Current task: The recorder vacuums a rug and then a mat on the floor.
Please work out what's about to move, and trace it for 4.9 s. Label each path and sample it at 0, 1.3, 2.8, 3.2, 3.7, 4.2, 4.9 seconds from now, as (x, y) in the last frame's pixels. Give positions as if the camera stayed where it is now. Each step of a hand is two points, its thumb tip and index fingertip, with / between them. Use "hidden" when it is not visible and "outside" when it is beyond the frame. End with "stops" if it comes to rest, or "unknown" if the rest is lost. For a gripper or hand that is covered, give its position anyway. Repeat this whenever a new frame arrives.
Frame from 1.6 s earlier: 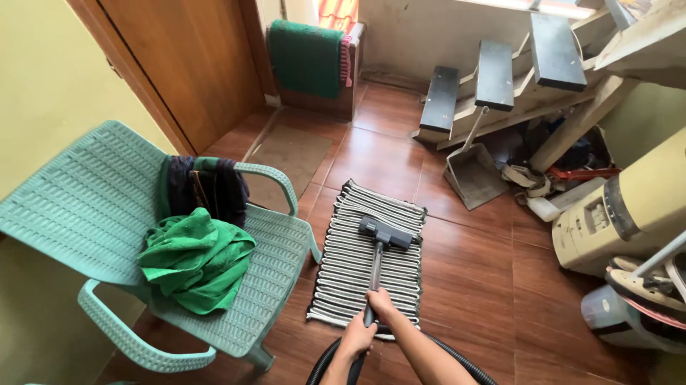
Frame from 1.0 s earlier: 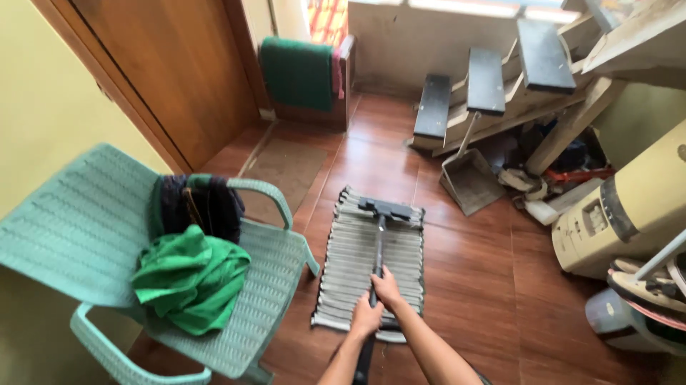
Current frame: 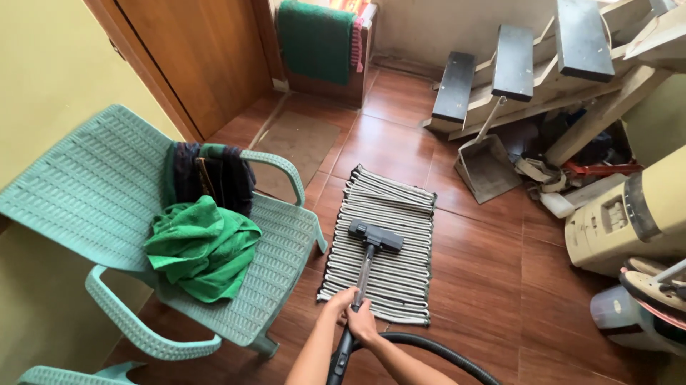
vacuum wand with floor nozzle and hose: (364, 275) (364, 296) (402, 263) (410, 246) (396, 246) (397, 224) (397, 232)
left hand: (356, 289)/(359, 302) (358, 350)/(356, 356) (394, 293)/(395, 301) (398, 293)/(400, 299) (404, 278)/(403, 279) (407, 270)/(403, 271) (401, 285)/(401, 289)
right hand: (346, 305)/(362, 300) (346, 319)/(351, 326) (388, 282)/(391, 279) (395, 277)/(398, 269) (390, 270)/(388, 274) (395, 255)/(393, 256) (395, 271)/(392, 277)

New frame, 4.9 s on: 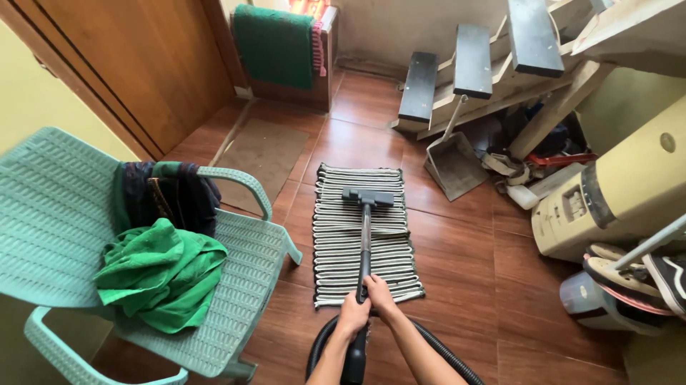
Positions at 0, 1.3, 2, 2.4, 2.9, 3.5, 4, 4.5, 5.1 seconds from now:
vacuum wand with floor nozzle and hose: (366, 240) (343, 280) (353, 247) (362, 232) (362, 234) (339, 299) (336, 302) (339, 278) (348, 273)
left hand: (371, 295)/(371, 299) (336, 362)/(334, 362) (359, 290)/(357, 293) (375, 267)/(376, 276) (368, 277)/(367, 282) outside (326, 382)/(322, 381) (328, 376)/(322, 368) (343, 333)/(340, 336)
right hand: (366, 280)/(363, 286) (332, 309)/(333, 311) (350, 267)/(349, 266) (378, 268)/(374, 279) (388, 276)/(380, 281) (324, 320)/(335, 319) (323, 322)/(327, 325) (329, 309)/(332, 310) (338, 297)/(339, 296)

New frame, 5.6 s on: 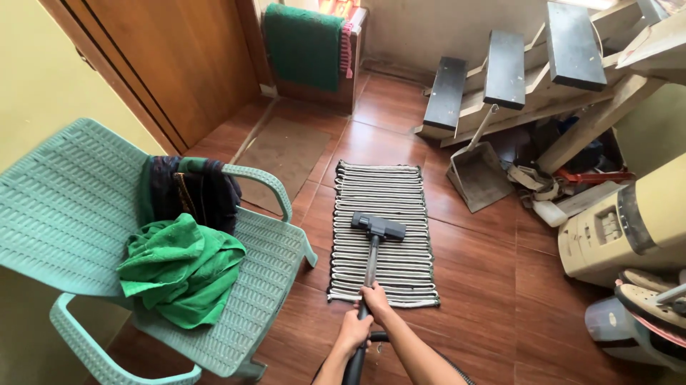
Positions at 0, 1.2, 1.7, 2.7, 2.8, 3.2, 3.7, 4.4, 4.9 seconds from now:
vacuum wand with floor nozzle and hose: (371, 265) (398, 247) (398, 233) (390, 246) (388, 248) (386, 261) (382, 251) (378, 252) (378, 265)
left hand: (372, 316)/(369, 321) (422, 288)/(420, 295) (419, 279)/(417, 283) (401, 283)/(399, 287) (398, 288)/(396, 292) (392, 316)/(394, 325) (387, 300)/(389, 310) (377, 300)/(377, 309) (367, 335)/(359, 331)
right hand: (361, 289)/(364, 285) (422, 316)/(412, 324) (415, 288)/(409, 289) (413, 288)/(416, 297) (407, 285)/(413, 289) (382, 293)/(387, 282) (377, 278)/(384, 268) (371, 285)/(373, 275) (360, 320)/(373, 302)

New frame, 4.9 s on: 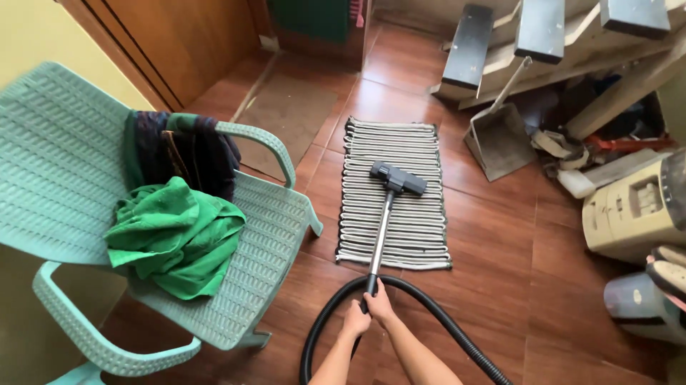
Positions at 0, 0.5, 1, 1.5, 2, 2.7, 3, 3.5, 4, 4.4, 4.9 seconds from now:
vacuum wand with floor nozzle and hose: (382, 235) (380, 246) (394, 250) stops
black and white striped rug: (393, 194) (393, 194) (393, 194) (393, 194) (393, 194) (393, 194) (393, 194) (393, 194) (393, 194) (393, 194) (379, 192)
left hand: (371, 308)/(362, 303) (394, 344)/(389, 330) outside outside outside outside (420, 347)/(426, 314) (363, 312)/(359, 282) (354, 283)/(358, 263) (354, 277)/(355, 267) (377, 231)/(369, 227)
right hand: (364, 292)/(377, 273) (393, 331)/(389, 322) outside outside outside outside (425, 346)/(437, 334) (370, 309)/(372, 290) (369, 284)/(362, 274) (369, 294)/(376, 284) (382, 270)/(402, 246)

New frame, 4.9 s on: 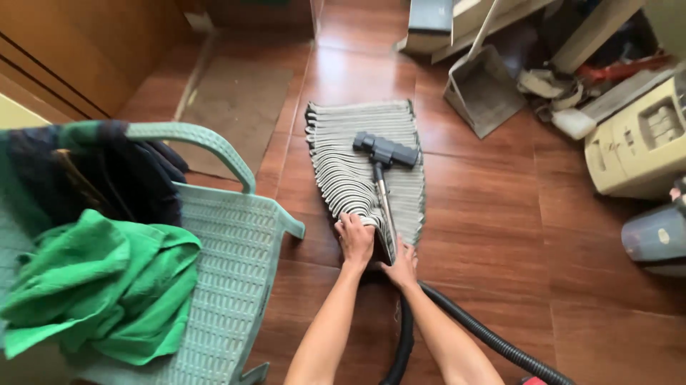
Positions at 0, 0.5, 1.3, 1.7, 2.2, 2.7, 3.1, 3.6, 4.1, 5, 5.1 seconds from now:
black and white striped rug: (364, 176) (353, 186) (407, 149) (392, 254) (395, 202) (394, 214) (368, 251) (378, 249) (379, 240) (381, 248) (380, 248)
left hand: (369, 226)/(360, 222) (341, 229)/(333, 211) (380, 137)/(382, 114) (358, 314)/(357, 298) (346, 202)/(345, 184) (360, 214)/(368, 196) (340, 292)/(341, 274) (337, 306)/(338, 299) (341, 334)/(343, 324) (381, 296)/(382, 293) (385, 296)/(383, 291)
right hand: (382, 266)/(400, 235) (415, 210)/(407, 196) (506, 143)/(521, 115) (450, 319)/(444, 314) (457, 197)/(450, 188) (447, 225)/(445, 220) (427, 288)/(426, 279) (428, 300)/(420, 294) (422, 309)/(410, 298) (439, 292)/(434, 274) (434, 291)/(430, 274)

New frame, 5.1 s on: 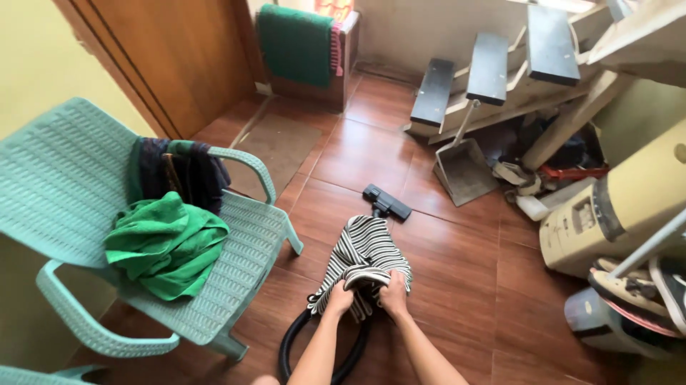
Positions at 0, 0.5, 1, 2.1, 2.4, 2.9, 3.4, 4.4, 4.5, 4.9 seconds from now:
black and white striped rug: (362, 260) (354, 249) (309, 209) outside outside (316, 4) outside (322, 12) (312, 22) (312, 22)
left hand: (354, 285)/(354, 283) (347, 284)/(362, 285) (336, 190)/(334, 184) outside outside outside outside (301, 1)/outside (300, 12)/(292, 14) (293, 57)/(293, 62)
right hand: (389, 286)/(389, 273) (369, 293)/(367, 279) (354, 218)/(370, 191) outside outside outside outside outside (333, 15)/(336, 21) (321, 43)/(327, 48)

